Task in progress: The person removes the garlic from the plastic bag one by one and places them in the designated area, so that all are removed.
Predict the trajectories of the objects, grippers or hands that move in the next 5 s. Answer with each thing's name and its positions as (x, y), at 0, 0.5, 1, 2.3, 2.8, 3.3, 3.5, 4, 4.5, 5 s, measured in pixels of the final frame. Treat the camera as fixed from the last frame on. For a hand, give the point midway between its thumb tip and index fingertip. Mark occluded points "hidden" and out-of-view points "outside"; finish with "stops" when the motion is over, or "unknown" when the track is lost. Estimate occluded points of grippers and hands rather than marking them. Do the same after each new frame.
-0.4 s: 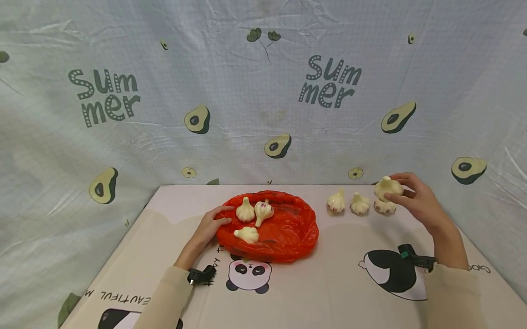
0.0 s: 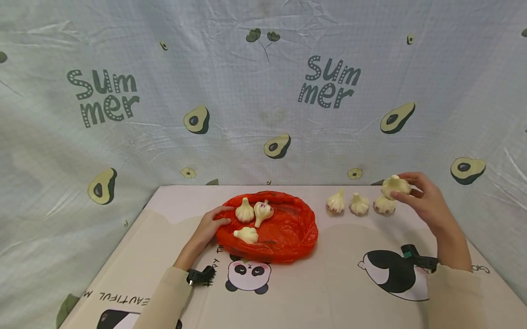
white garlic bulb: (395, 187) (406, 187) (412, 187) (415, 193) (415, 196) (412, 197) (412, 197) (412, 198) (410, 200) (411, 203)
right hand: (391, 185) (401, 185) (410, 186) (414, 190) (412, 191) (406, 191) (405, 192) (405, 194) (408, 196) (410, 200)

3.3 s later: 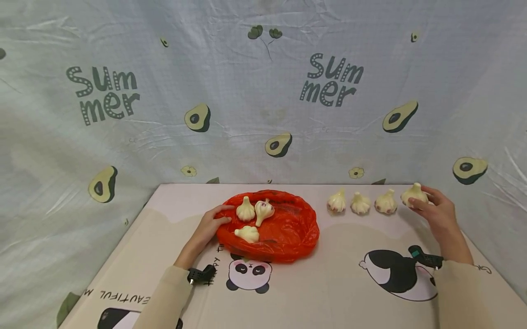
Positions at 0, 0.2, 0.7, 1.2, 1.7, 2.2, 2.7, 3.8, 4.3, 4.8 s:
right hand: (408, 191) (407, 191) (406, 193) (409, 195) (411, 199) (407, 200) (411, 200) (413, 197) (415, 187) (406, 178)

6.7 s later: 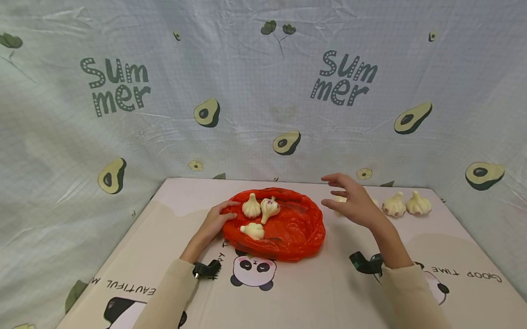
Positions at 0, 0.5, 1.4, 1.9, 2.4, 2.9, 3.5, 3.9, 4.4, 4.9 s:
white garlic bulb: (270, 208) (270, 208) (270, 208) (270, 208) (269, 209) (266, 216) (268, 218) (271, 218) (275, 218) (277, 221)
right hand: (319, 191) (298, 195) (275, 195) (271, 199) (270, 207) (269, 210) (266, 214) (268, 215) (273, 214) (274, 220)

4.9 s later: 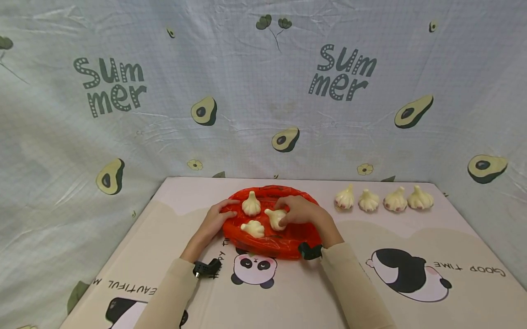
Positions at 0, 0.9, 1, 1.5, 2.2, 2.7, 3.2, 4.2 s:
white garlic bulb: (277, 219) (277, 216) (277, 215) (279, 211) (282, 204) (283, 200) (287, 194) (298, 184)
right hand: (274, 218) (270, 215) (271, 214) (273, 211) (276, 204) (277, 199) (280, 194) (291, 184)

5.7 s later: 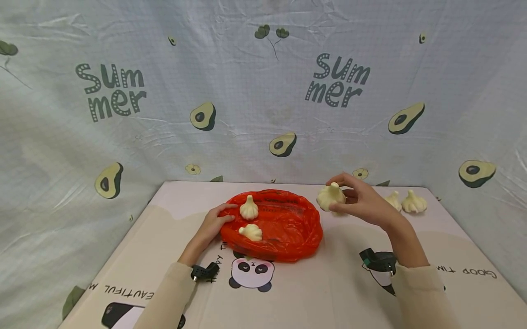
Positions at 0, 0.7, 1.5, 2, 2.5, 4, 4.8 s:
white garlic bulb: (331, 197) (343, 208) (346, 219) (345, 222) (345, 225) stops
right hand: (324, 197) (337, 208) (340, 219) (339, 222) (339, 224) (341, 227) (342, 228)

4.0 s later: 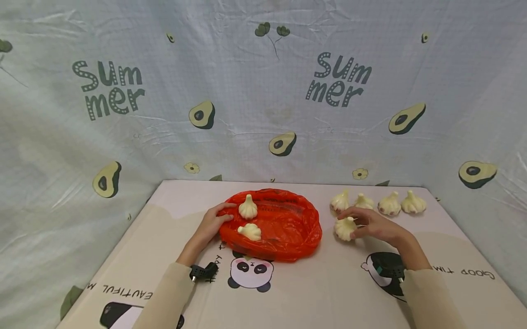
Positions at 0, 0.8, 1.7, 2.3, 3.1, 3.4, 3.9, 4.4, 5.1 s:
right hand: (340, 227) (341, 228) (338, 226) (341, 225) (340, 225) (342, 223) (346, 218) (348, 208) (344, 201)

